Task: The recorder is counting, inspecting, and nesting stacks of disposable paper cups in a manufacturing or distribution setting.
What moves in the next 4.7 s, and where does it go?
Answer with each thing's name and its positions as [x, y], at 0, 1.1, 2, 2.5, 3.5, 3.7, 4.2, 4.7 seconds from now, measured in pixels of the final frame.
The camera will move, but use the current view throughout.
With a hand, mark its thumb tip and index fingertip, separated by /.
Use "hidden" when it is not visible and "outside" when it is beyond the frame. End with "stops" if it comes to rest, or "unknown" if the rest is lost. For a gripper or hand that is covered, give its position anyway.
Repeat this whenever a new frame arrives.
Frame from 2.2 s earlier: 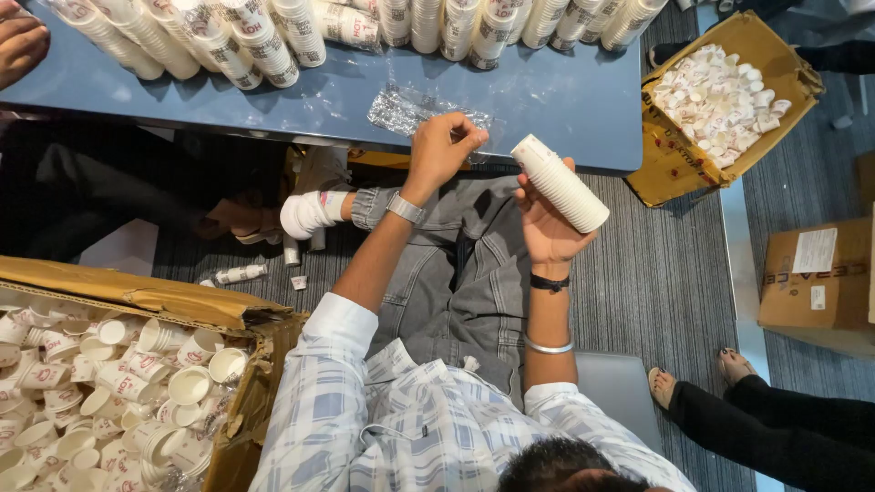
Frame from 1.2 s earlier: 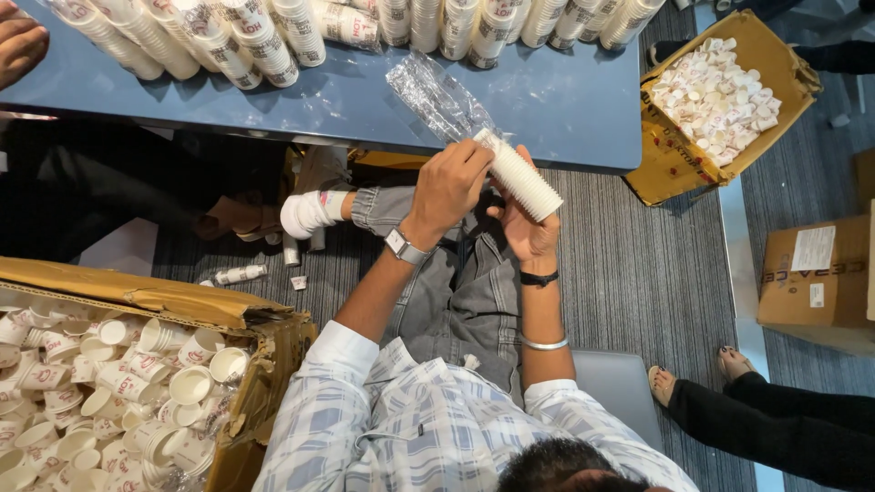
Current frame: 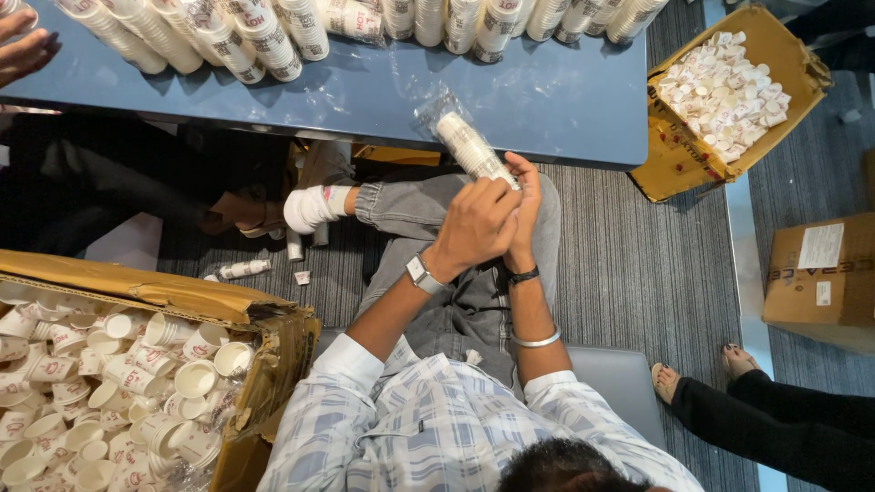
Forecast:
tall stack of white paper cups: [476, 153] [494, 93] [554, 90] [539, 20] [532, 10] [532, 10] hidden hidden
clear plastic sleeve: [465, 139] [494, 93] [554, 90] [539, 20] [532, 10] [532, 10] hidden hidden
left hand: [514, 213]/[512, 203] [500, 132]/[481, 86] [515, 90]/[541, 105] [489, 90]/[490, 92] [436, 32]/outside [442, 42]/outside [362, 110]/[325, 55] unknown
right hand: [500, 179]/[506, 156] [476, 126]/[518, 73] [525, 109]/[555, 78] [513, 60]/[544, 32] [509, 54]/[538, 38] [510, 59]/[538, 40] [499, 50]/[520, 55] [310, 211]/[316, 209]

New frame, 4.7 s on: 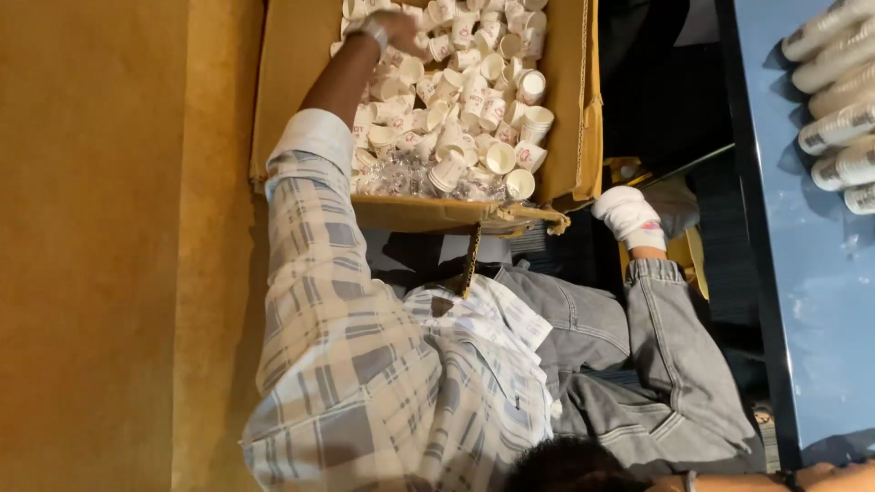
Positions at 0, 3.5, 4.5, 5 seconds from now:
bunch of printed paper cups: hidden [392, 41] [835, 386] [829, 382]

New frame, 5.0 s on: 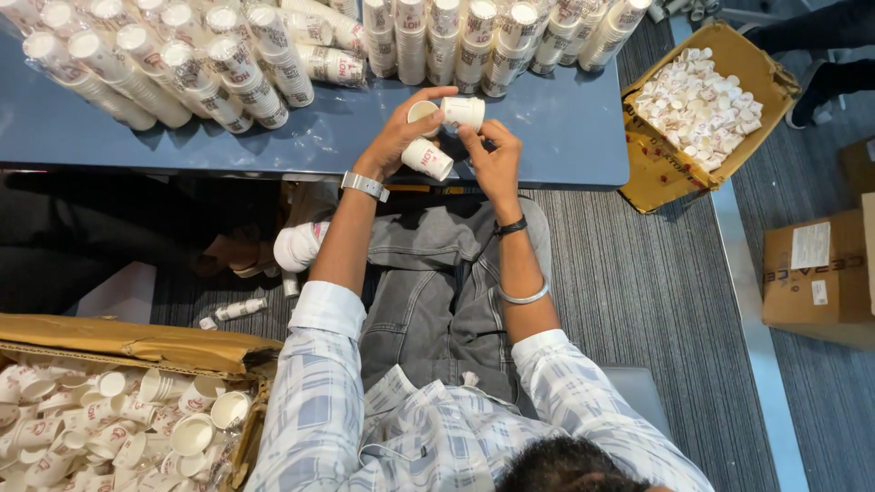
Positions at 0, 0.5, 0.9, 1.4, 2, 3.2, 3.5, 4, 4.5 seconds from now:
bunch of printed paper cups: [437, 133] [434, 135] [423, 126] [427, 129] [422, 129] [419, 127] [417, 125] [417, 126] [414, 138]
white paper cup: hidden hidden [501, 115] [496, 133] stops
left hand: [444, 114]/[453, 93] [438, 117]/[446, 104] [425, 108]/[433, 95] [430, 113]/[438, 99] [426, 111]/[433, 97] [419, 106]/[429, 92] [416, 107]/[427, 92] [419, 109]/[429, 93] [423, 114]/[433, 97]
right hand: [465, 125]/[467, 127] [467, 136]/[464, 128] [503, 126]/[508, 132] [484, 146]/[491, 131] [516, 113]/[518, 105] [485, 152]/[483, 139] [499, 141]/[497, 128] [526, 148]/[515, 135] [489, 118]/[491, 112]

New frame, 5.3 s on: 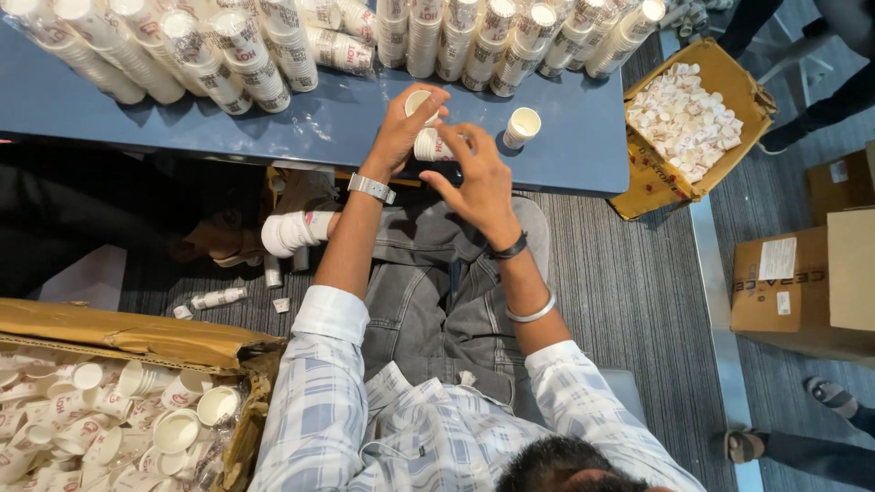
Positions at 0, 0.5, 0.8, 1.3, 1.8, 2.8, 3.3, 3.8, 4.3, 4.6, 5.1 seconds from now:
bunch of printed paper cups: [429, 128] [450, 115] [450, 117] [445, 121] stops
left hand: [437, 95]/[444, 98] [414, 87]/[446, 110] [422, 93]/[448, 114] [457, 124]/[456, 115] [456, 124]/[454, 118] [452, 119]/[454, 115] [451, 114]/[453, 115] [449, 117]/[453, 117] stops
right hand: [431, 167]/[447, 121] [468, 121]/[490, 91] [449, 128]/[459, 113] [456, 142]/[460, 129] [462, 142]/[464, 134] [456, 138]/[458, 132] [530, 133]/[520, 123] [454, 141]/[456, 134] [454, 139]/[456, 134] [517, 124]/[519, 113] [467, 146]/[465, 132]

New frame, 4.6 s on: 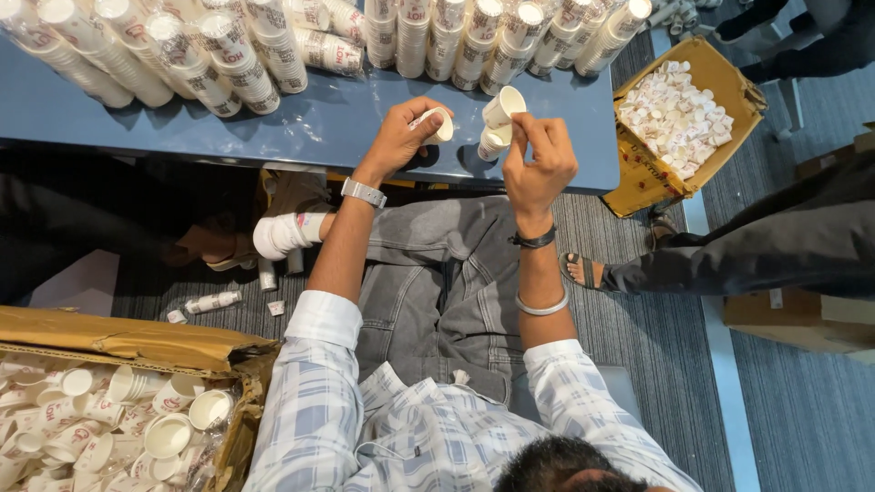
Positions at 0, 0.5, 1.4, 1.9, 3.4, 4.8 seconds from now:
left hand: [443, 115]/[450, 118] [439, 117]/[450, 120] [443, 115]/[450, 122] [435, 118]/[449, 125] [430, 118]/[449, 130] [413, 103]/[446, 127]
right hand: [513, 126]/[515, 116] [464, 149]/[461, 135] [521, 133]/[517, 121] [441, 147]/[442, 137] [443, 144]/[444, 135] [530, 121]/[526, 105]

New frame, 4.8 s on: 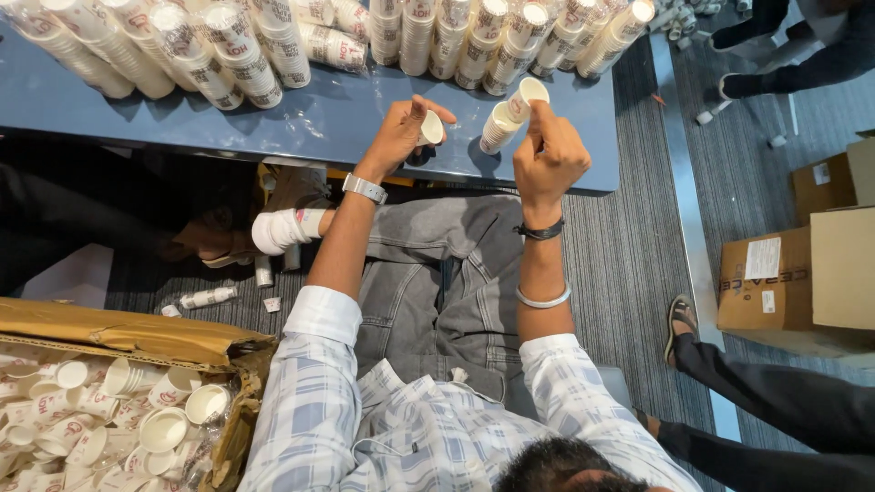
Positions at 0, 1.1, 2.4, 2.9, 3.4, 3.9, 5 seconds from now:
left hand: [419, 98]/[450, 124] [404, 96]/[447, 115] [26, 428]/[4, 451] [88, 439]/[40, 455] outside/[74, 489] [52, 435]/[51, 443] outside
right hand: [536, 119]/[533, 103] [527, 125]/[522, 102] [473, 155]/[490, 126] [451, 175]/[456, 140] [435, 181]/[443, 147] [457, 180]/[466, 148] [473, 180]/[475, 144]

